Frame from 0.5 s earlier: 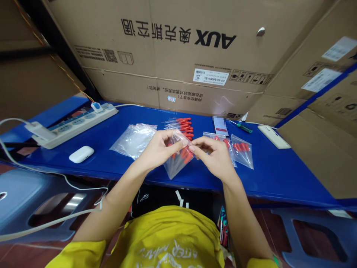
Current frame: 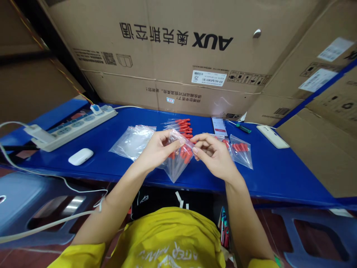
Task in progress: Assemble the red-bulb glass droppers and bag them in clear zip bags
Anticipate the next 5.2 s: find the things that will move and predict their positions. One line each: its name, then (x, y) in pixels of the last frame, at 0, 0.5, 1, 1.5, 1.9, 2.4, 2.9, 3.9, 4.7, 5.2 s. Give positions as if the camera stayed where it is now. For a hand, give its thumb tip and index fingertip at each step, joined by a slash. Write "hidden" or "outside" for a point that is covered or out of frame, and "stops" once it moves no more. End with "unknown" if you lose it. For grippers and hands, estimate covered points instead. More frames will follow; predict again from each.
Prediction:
clear zip bag of red-bulb droppers: (177, 159) (178, 158) (179, 158) (176, 157) (178, 159) (178, 157) (179, 157) (184, 153) (242, 151) (244, 150)
left hand: (188, 142)/(182, 146) (191, 146)/(186, 149) (189, 152)/(187, 151) (187, 148)/(183, 153) (191, 152)/(189, 151) (189, 149)/(184, 149) (193, 152)/(188, 154) (190, 142)/(186, 145) (137, 128)/(131, 123) (155, 141)/(144, 129)
right hand: (191, 149)/(191, 143) (192, 152)/(192, 155) (192, 154)/(193, 156) (190, 153)/(190, 151) (191, 150)/(191, 153) (194, 151)/(196, 151) (195, 154)/(198, 156) (194, 146)/(196, 150) (253, 138)/(253, 137) (214, 135)/(212, 138)

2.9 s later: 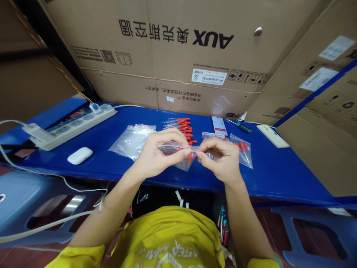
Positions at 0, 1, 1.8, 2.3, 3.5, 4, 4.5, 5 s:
clear zip bag of red-bulb droppers: (179, 156) (183, 152) (242, 150) stops
clear zip bag: hidden hidden (141, 142) (144, 139) (165, 158) (179, 132) (171, 131) (167, 131)
left hand: (194, 152)/(189, 153) (190, 141)/(186, 144) (137, 127)/(130, 122) (155, 140)/(144, 128) (177, 144)/(182, 134) (151, 116)/(153, 109) (169, 129)/(166, 110) (160, 124)/(161, 106)
right hand: (195, 154)/(199, 155) (194, 145)/(196, 149) (254, 138)/(253, 137) (214, 135)/(212, 137) (179, 149)/(179, 148) (197, 133)/(200, 137) (185, 141)/(189, 143) (188, 143)/(184, 126)

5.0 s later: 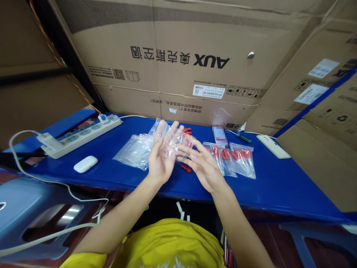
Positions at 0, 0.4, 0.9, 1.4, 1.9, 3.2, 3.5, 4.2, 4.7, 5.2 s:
clear zip bag: (170, 141) (167, 140) (168, 142) (168, 141) (157, 141) (158, 143) (163, 144) (169, 147) (167, 145) (166, 144)
red-bulb glass dropper: (181, 165) (181, 165) (181, 165) (181, 165) (181, 165) (189, 152) (186, 154) (169, 154) (165, 151) (162, 150)
left hand: (164, 136)/(164, 119) (155, 133)/(158, 116) (156, 135)/(163, 120) (158, 138)/(164, 122) (142, 127)/(149, 122) (139, 131)/(152, 129) (145, 132)/(157, 131) (153, 136)/(165, 134) (150, 134)/(162, 131) (149, 133)/(159, 131)
right hand: (190, 154)/(186, 137) (194, 157)/(183, 148) (190, 160)/(180, 139) (192, 154)/(178, 140) (186, 154)/(183, 149) (199, 160)/(198, 160) (194, 160)/(193, 160) (178, 160)/(174, 160) (182, 157)/(177, 157) (192, 159)/(191, 156)

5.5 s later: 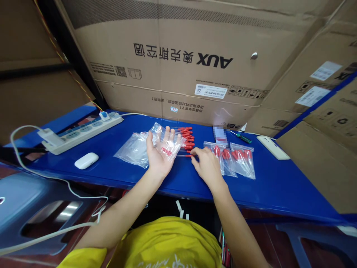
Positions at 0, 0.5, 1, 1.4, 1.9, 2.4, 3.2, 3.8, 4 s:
clear zip bag: (167, 142) (153, 140) (166, 144) (173, 147) (162, 141) (163, 143) (159, 143) (161, 143) (163, 142)
red-bulb glass dropper: (164, 149) (152, 144) (165, 150) hidden hidden hidden hidden hidden hidden
red-bulb glass dropper: (185, 156) (196, 144) (178, 146) (173, 153) hidden hidden hidden hidden hidden
red-bulb glass dropper: hidden hidden hidden hidden (184, 151) (184, 151) (190, 145) (189, 147) (186, 146)
left hand: (151, 130)/(160, 129) (137, 126)/(145, 125) (152, 132)/(160, 130) (159, 135)/(166, 134) (147, 129)/(154, 128) (150, 130)/(155, 129) (146, 132)/(152, 131) (147, 132)/(153, 130) (149, 131)/(156, 130)
right hand: (194, 157)/(190, 155) (204, 147)/(206, 145) (187, 153)/(186, 151) (182, 159)/(179, 160) (194, 154)/(190, 146) (191, 155)/(187, 148) (201, 148)/(200, 146) (203, 149)/(201, 148) (198, 148)/(197, 148)

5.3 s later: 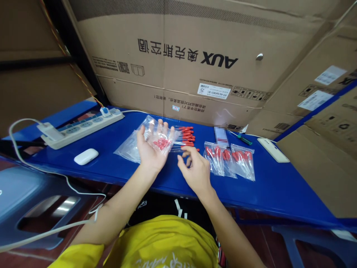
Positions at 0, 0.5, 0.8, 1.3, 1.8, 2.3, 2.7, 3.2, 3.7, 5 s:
clear zip bag: (159, 136) (145, 131) (147, 132) (156, 136) (176, 146) (167, 140) (159, 137) (159, 137) (158, 139) (176, 146)
red-bulb glass dropper: hidden hidden (168, 158) (189, 148) (182, 149) hidden hidden hidden hidden hidden
red-bulb glass dropper: hidden hidden hidden hidden hidden hidden (182, 149) (184, 149) (191, 142) (180, 146)
left hand: (144, 124)/(151, 121) (129, 120)/(135, 115) (133, 121)/(139, 117) (145, 125)/(151, 123) (169, 136)/(175, 133) (157, 130)/(162, 128) (151, 127)/(155, 124) (152, 128)/(155, 125) (149, 129)/(152, 126) (172, 137)/(175, 132)
right hand: (180, 157)/(179, 151) (144, 169)/(146, 163) (166, 161)/(162, 160) (197, 154)/(196, 152) (189, 153)/(188, 153) (193, 152)/(189, 147) (190, 157)/(188, 152) (193, 153)/(188, 153) (203, 146)/(201, 146) (194, 150)/(188, 147)

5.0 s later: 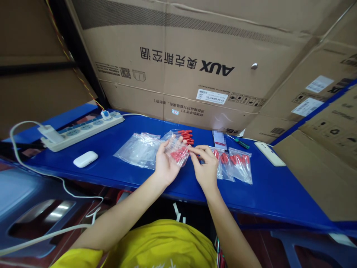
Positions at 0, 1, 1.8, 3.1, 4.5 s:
clear zip bag: (175, 149) (180, 150) (199, 161) (193, 164) (192, 167)
left hand: (172, 140)/(175, 135) (180, 143)/(178, 134) (194, 152)/(194, 147) (198, 155)/(196, 158) (196, 155)/(193, 158)
right hand: (193, 153)/(187, 151) (202, 145)/(203, 144) (204, 155)/(203, 156) (199, 158)/(199, 159) (197, 158)/(197, 160)

